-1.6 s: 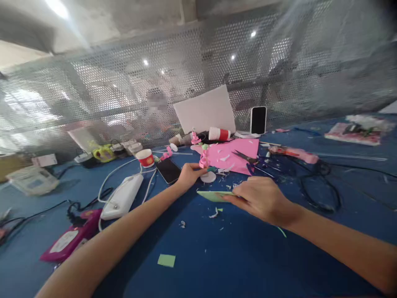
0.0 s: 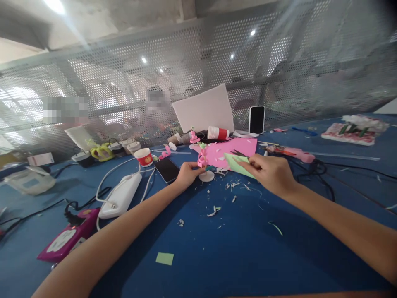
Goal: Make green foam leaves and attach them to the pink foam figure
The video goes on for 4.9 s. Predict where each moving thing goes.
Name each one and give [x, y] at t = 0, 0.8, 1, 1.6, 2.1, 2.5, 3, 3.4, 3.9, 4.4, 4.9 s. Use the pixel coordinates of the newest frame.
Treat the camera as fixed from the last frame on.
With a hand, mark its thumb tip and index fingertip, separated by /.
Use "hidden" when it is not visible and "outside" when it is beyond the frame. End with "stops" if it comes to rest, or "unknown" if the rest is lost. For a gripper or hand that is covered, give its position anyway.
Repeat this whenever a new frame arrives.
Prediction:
light green foam sheet: [239, 166] [241, 165] [220, 189] [225, 175] [218, 188] [226, 181] [234, 171] [229, 172] [216, 197] [242, 163] [225, 180]
right hand: [237, 170]/[250, 177] [238, 171]/[250, 178] [231, 188]/[245, 192] [234, 180]/[248, 187] [231, 183]/[244, 189] [233, 181]/[247, 188] [233, 180]/[247, 186] [233, 181]/[246, 186] [231, 185]/[245, 191] [240, 168]/[251, 174] [234, 182]/[247, 187]

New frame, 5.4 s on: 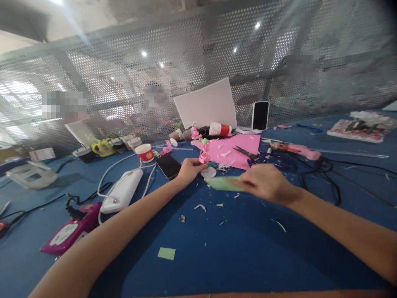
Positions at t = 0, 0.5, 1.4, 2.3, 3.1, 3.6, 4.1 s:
light green foam sheet: [226, 184] [245, 159] [230, 179] [236, 168] [238, 167] [230, 167] [226, 155]
right hand: [238, 179]/[250, 183] [245, 164]/[255, 171] [240, 177]/[250, 182] [243, 170]/[253, 177] [240, 174]/[253, 179] [235, 175]/[241, 174] [230, 177]/[230, 150]

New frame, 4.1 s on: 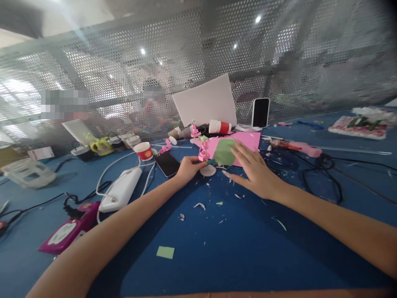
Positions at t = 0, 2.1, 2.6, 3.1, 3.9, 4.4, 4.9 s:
pink foam figure on white base: [203, 154] [180, 149] [176, 144] [178, 137] [182, 127] stops
light green foam sheet: [225, 151] [221, 145] [207, 165] [207, 140] [197, 139] [211, 123] [197, 146]
left hand: [210, 163]/[207, 163] [189, 151]/[186, 151] [188, 144]/[184, 145] unknown
right hand: [229, 174]/[230, 147] [229, 151]/[230, 158] [220, 159]/[230, 162] [224, 140]/[232, 144] [208, 141]/[215, 144] [211, 136]/[217, 139] [215, 141]/[220, 142]

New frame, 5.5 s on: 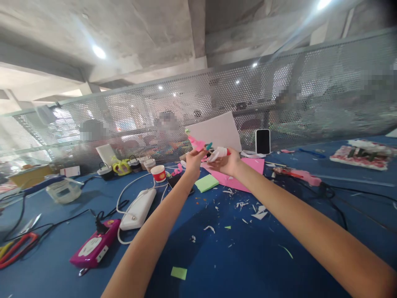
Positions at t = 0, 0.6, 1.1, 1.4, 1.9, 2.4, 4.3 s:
pink foam figure on white base: [198, 146] [207, 149] [205, 151] [198, 145] [204, 144] [204, 144] [186, 140]
light green foam sheet: [207, 183] [207, 183] [207, 183] [207, 183] [207, 183] [207, 183] [198, 151]
left hand: [208, 149]/[206, 149] [218, 152]/[214, 153] [216, 153]/[213, 155] [207, 148]/[204, 145] [208, 149]/[206, 148] [208, 150]/[205, 149] [198, 154]/[196, 154]
right hand: [227, 147]/[213, 152] [221, 147]/[214, 145] [222, 145]/[213, 147] [222, 143]/[212, 149] [213, 154]/[211, 151] [213, 154]/[210, 152] [208, 148]/[221, 157]

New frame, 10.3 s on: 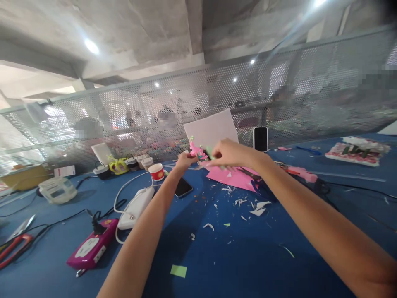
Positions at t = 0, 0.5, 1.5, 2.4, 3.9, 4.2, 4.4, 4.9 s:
light green foam sheet: [210, 153] [203, 162] [218, 181] stops
left hand: [201, 159]/[198, 160] [200, 158]/[198, 159] [208, 153]/[203, 154] [207, 158]/[202, 158] [204, 155]/[201, 156] [201, 154]/[198, 154] [200, 152]/[197, 153] [205, 155]/[202, 155]
right hand: [204, 169]/[219, 170] [212, 161]/[220, 163] [222, 149]/[202, 154] [220, 150]/[203, 154] unknown

